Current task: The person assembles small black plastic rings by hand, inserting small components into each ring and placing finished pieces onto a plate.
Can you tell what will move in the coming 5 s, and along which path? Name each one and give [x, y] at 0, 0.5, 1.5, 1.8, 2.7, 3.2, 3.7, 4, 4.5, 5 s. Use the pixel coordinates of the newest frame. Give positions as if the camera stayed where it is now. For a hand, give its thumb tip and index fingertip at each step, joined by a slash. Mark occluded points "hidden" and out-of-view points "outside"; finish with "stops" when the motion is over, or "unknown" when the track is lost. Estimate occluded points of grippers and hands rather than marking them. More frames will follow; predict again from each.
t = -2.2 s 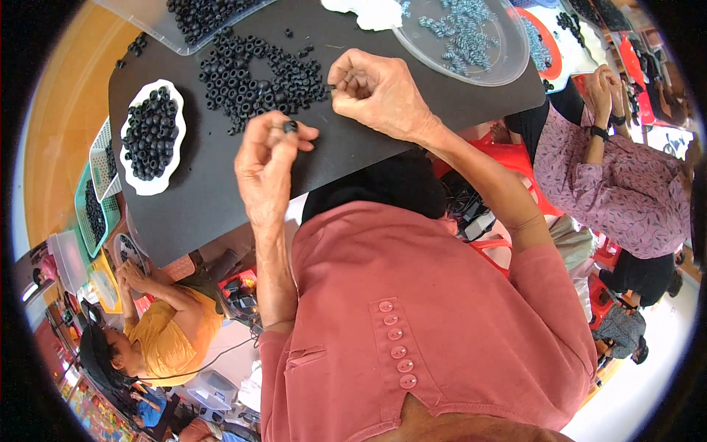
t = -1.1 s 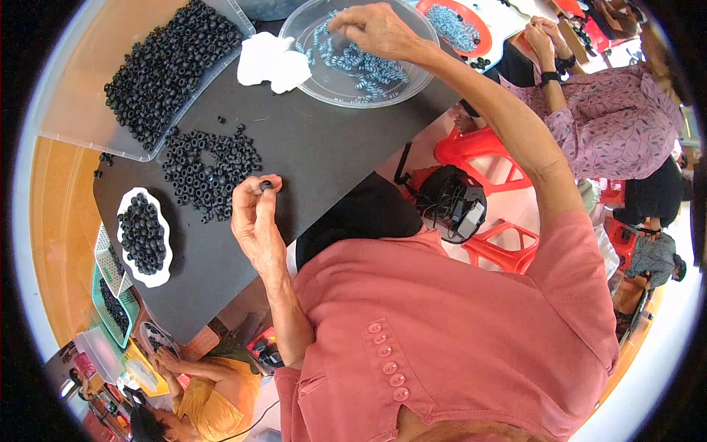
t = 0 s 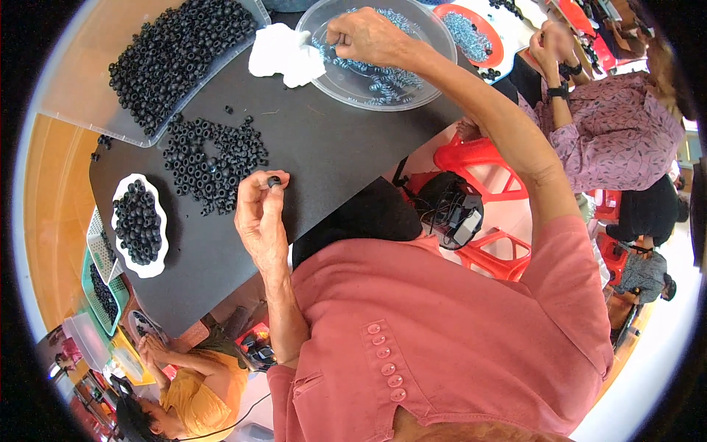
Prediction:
small blue metal spring: hidden hidden [332, 37] [315, 62] [260, 174] [266, 174] hidden hidden hidden hidden
left hand: [276, 188]/[272, 177] [276, 185]/[274, 175] [277, 188]/[274, 177] [269, 180]/[269, 167] [261, 183]/[263, 171] [268, 182]/[268, 170] [268, 181]/[268, 168] [271, 184]/[270, 169] [272, 184]/[268, 170] [263, 180]/[262, 166]
right hand: [340, 45]/[335, 40] [343, 32]/[339, 33] [336, 40]/[330, 30] [284, 104]/[274, 97] [254, 147]/[247, 143] [232, 106]/[226, 97] [277, 166]/[262, 170] [281, 168]/[270, 168] [275, 171]/[268, 163] [280, 180]/[256, 167]

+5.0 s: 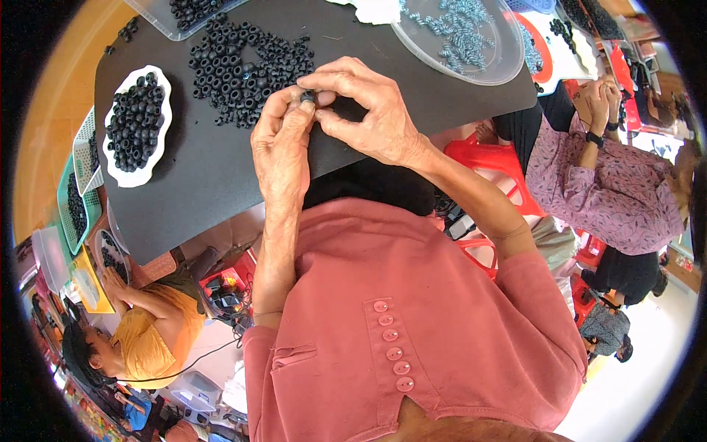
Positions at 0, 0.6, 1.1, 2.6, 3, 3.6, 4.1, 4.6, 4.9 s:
black plastic ring: [308, 97] [315, 98] [314, 98] [311, 119] hidden hidden hidden hidden hidden
black plastic ring: hidden hidden hidden hidden hidden hidden [272, 41] [302, 99] [311, 101]
left hand: [304, 103]/[308, 89] [309, 103]/[311, 93] [313, 107]/[312, 95] [281, 114]/[292, 107] [288, 120]/[302, 112] [313, 117]/[321, 109] [311, 117]/[319, 108] [287, 101]/[299, 91] [301, 108]/[310, 91]
right hand: [324, 109]/[306, 84] [326, 102]/[313, 84] [327, 97]/[315, 84] [315, 130]/[311, 105] outside [263, 34]/[256, 25] [276, 49]/[261, 36] [311, 108]/[290, 91] [348, 108]/[338, 98]

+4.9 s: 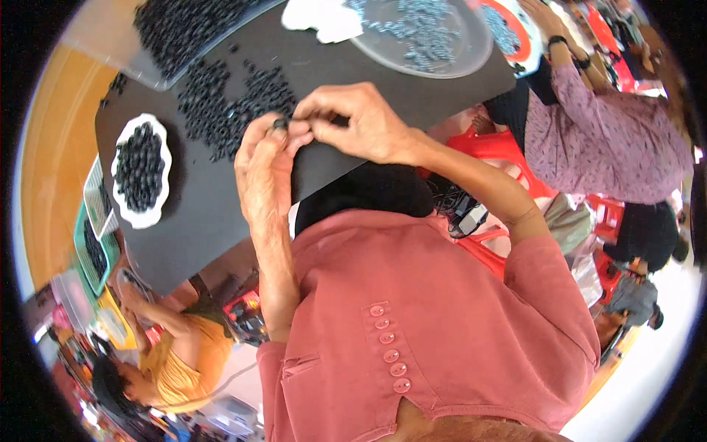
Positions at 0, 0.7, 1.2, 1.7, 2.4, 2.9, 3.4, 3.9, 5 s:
black plastic ring: [281, 125] [299, 138] [301, 139] [302, 140] [306, 143] [305, 144] [306, 145] [304, 144] [300, 141]
left hand: [273, 132]/[279, 116] [298, 141]/[298, 130] [300, 147]/[301, 134] [302, 149]/[301, 134] [304, 152]/[305, 137] [303, 153]/[304, 138] [304, 153]/[305, 138] [301, 150]/[302, 137] [298, 148]/[299, 134]
right hand: [314, 124]/[303, 117] [420, 4]/outside [420, 33]/[409, 26] [418, 40]/[411, 34] [420, 35]/[413, 30] [419, 24]/[414, 16] [407, 38]/[399, 29] [406, 32]/[398, 26] [393, 25]/[385, 19]

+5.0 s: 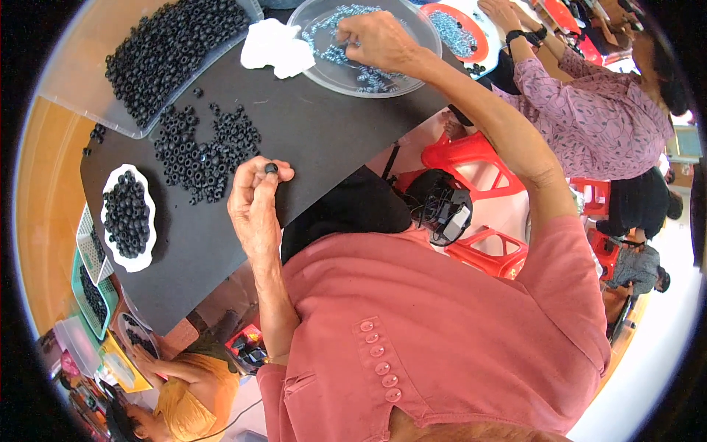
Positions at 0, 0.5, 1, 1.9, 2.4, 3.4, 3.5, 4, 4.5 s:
black plastic ring: [271, 168] [262, 164] [251, 166] [258, 164] [253, 160] [251, 158] stops
small blue metal spring: [341, 43] [262, 155] [250, 164] hidden hidden hidden hidden hidden hidden
left hand: [270, 175]/[270, 161] [258, 171]/[262, 157] [247, 172]/[252, 154] [256, 171]/[256, 155] [252, 167]/[250, 153] [254, 163]/[251, 152] [254, 160]/[252, 148] [252, 163]/[251, 148] [244, 163]/[245, 151]
right hand: [348, 40]/[340, 35] [272, 151]/[258, 151] [259, 161]/[250, 155] [217, 107]/[214, 103] [252, 150]/[245, 150] [261, 158]/[246, 152] [261, 155]/[246, 149] [261, 155]/[244, 147] [257, 161]/[238, 144]

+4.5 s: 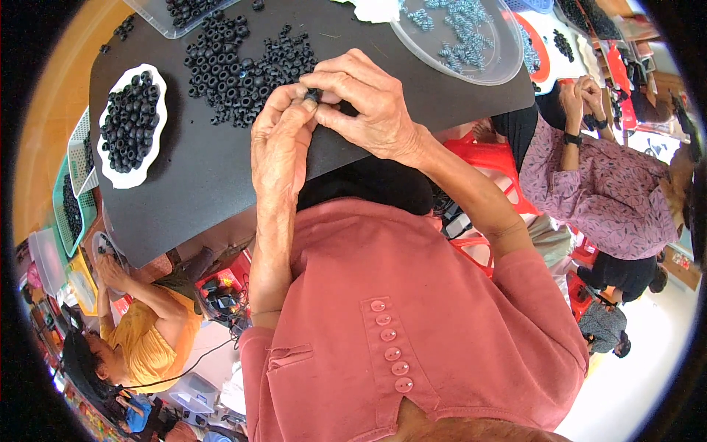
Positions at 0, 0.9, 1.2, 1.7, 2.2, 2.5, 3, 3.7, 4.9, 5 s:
right hand: [317, 105]/[308, 80] [318, 105]/[317, 85] [318, 103]/[311, 76] [316, 106]/[309, 83] [318, 99]/[305, 88] [323, 103]/[314, 92] [327, 99]/[320, 88] [325, 100]/[314, 88] [318, 100]/[307, 78] [318, 100]/[310, 74]

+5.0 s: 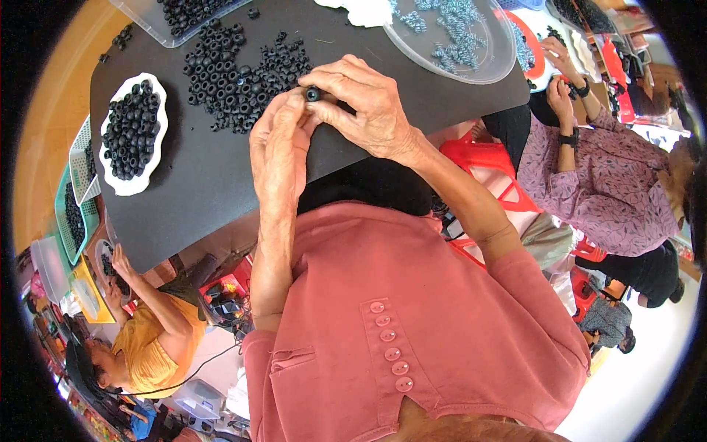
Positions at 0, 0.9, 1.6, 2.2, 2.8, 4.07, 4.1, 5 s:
black plastic ring: hidden hidden [262, 14] [288, 89] [309, 103] [301, 106] stops
clear round plate of blue springs: [449, 29] [449, 29] [449, 29] [449, 29] [449, 29] [449, 29] [449, 29] [424, 19]
left hand: [290, 102]/[306, 92] [290, 110]/[307, 102] [304, 108]/[314, 101] [278, 98]/[277, 85] [306, 108]/[320, 96] [298, 114]/[303, 97] stops

